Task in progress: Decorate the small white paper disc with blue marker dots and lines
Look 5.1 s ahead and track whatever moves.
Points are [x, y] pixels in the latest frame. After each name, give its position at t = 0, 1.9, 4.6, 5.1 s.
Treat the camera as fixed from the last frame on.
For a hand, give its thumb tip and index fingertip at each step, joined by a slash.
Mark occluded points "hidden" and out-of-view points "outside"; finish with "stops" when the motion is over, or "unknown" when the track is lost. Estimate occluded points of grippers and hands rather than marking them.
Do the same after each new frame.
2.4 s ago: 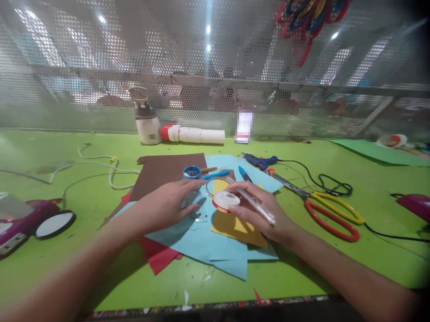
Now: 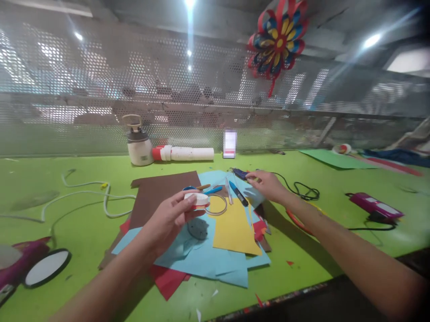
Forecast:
white dotted paper disc with red rim: [197, 201] [195, 200] [181, 184] [178, 185]
large scissors with red and yellow handles: [290, 211] [334, 212] hidden hidden
left hand: [197, 195]/[203, 194] [190, 189]/[199, 188] [176, 191]/[183, 163] [170, 192]/[181, 169]
right hand: [246, 181]/[246, 178] [317, 210]/[308, 203] unknown

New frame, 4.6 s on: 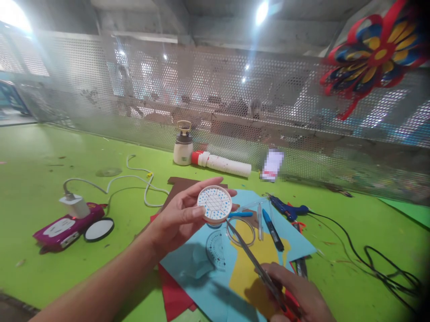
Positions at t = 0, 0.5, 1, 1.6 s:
left hand: [209, 211]/[221, 180] [203, 211]/[218, 186] [205, 195]/[225, 190] [207, 190]/[222, 183]

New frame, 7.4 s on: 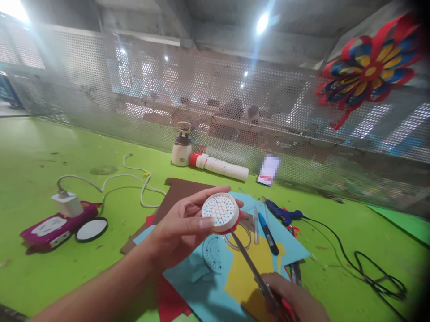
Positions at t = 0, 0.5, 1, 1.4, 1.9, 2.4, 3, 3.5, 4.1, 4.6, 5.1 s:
white dotted paper disc with red rim: [220, 212] [221, 213] [223, 218] [224, 218] [223, 218] [225, 220] [225, 221] [228, 235] [228, 234] [228, 232] [228, 229]
large scissors with red and yellow handles: hidden hidden hidden [271, 292] [271, 295] [271, 296] [271, 297] [275, 304] stops
left hand: [214, 224]/[228, 190] [226, 243]/[229, 193] [229, 254]/[230, 200] [229, 251]/[232, 199] [230, 249]/[235, 200] [231, 246]/[235, 203] [231, 250]/[237, 204] [230, 284]/[245, 213] [234, 278]/[246, 212] [235, 270]/[245, 209] [236, 264]/[245, 206]

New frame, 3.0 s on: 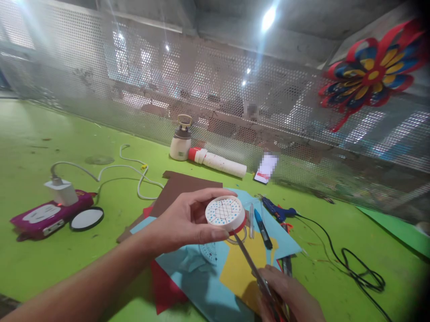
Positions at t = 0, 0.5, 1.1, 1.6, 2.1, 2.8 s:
white dotted paper disc with red rim: [225, 214] [228, 227] [229, 226] [229, 223] [230, 221] [225, 209]
large scissors with red and yellow handles: [264, 287] [268, 294] [267, 296] [269, 297] [269, 296] [266, 289]
left hand: [231, 241]/[237, 198] [230, 273]/[246, 206] [234, 267]/[247, 206] [236, 260]/[246, 202] [237, 254]/[246, 199] [234, 233]/[235, 195]
right hand: [255, 292]/[254, 291] [267, 302]/[254, 278] [266, 300]/[253, 279] [266, 299]/[251, 279] [260, 300]/[255, 296] [259, 293]/[250, 290]

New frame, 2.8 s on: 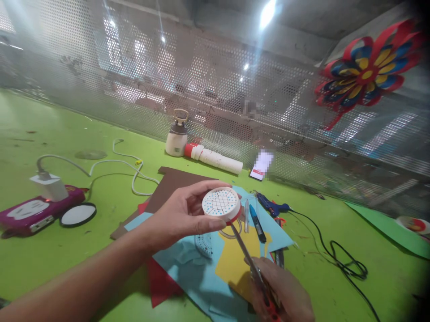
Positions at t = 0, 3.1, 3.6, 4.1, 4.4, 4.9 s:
left hand: [229, 227]/[231, 190] [213, 233]/[235, 190] [214, 232]/[233, 193] [223, 227]/[235, 192] [222, 226]/[233, 190] [228, 221]/[233, 191]

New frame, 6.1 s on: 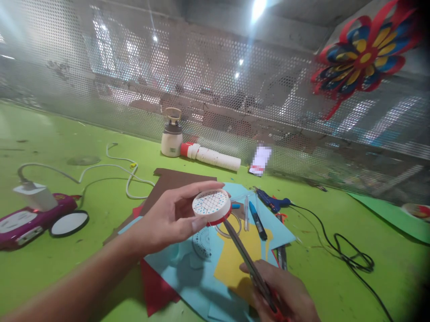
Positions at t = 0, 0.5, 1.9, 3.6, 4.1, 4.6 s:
large scissors with red and yellow handles: [259, 282] [260, 281] [260, 283] [262, 287] [258, 282] [269, 268]
right hand: [245, 289]/[242, 286] [248, 287]/[241, 284] [249, 283]/[241, 279] [241, 287]/[248, 300] [245, 286]/[245, 293] [261, 274]/[252, 261]

